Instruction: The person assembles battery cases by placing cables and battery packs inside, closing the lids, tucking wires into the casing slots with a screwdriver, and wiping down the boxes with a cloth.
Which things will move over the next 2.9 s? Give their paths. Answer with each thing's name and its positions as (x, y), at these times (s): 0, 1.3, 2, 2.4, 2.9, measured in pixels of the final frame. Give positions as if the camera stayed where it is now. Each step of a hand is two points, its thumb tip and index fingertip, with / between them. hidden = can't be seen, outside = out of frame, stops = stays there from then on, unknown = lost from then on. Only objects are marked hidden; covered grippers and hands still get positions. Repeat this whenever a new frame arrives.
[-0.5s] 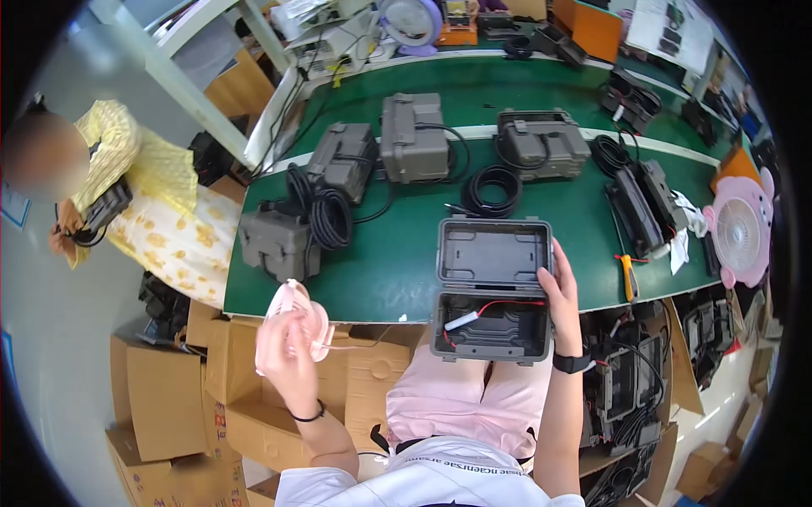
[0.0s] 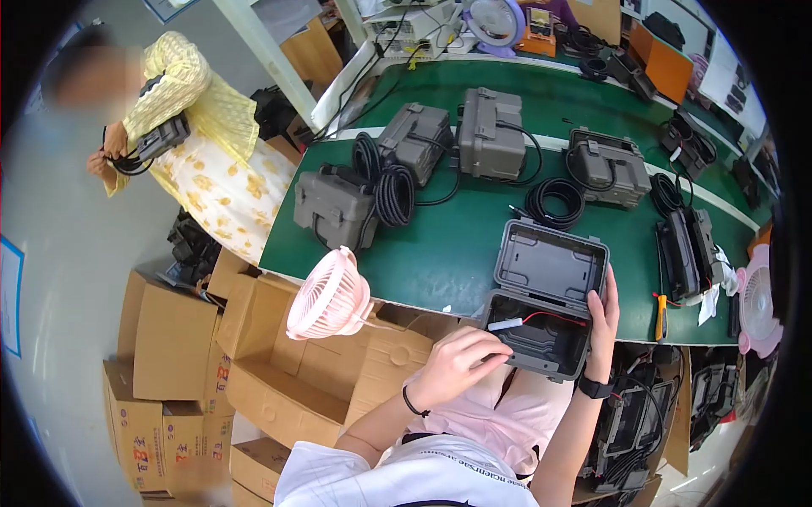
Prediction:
left hand: (500, 358)/(504, 350) (316, 243)/(316, 240) (330, 249)/(329, 247) (316, 242)/(317, 240) (388, 397)/(392, 393)

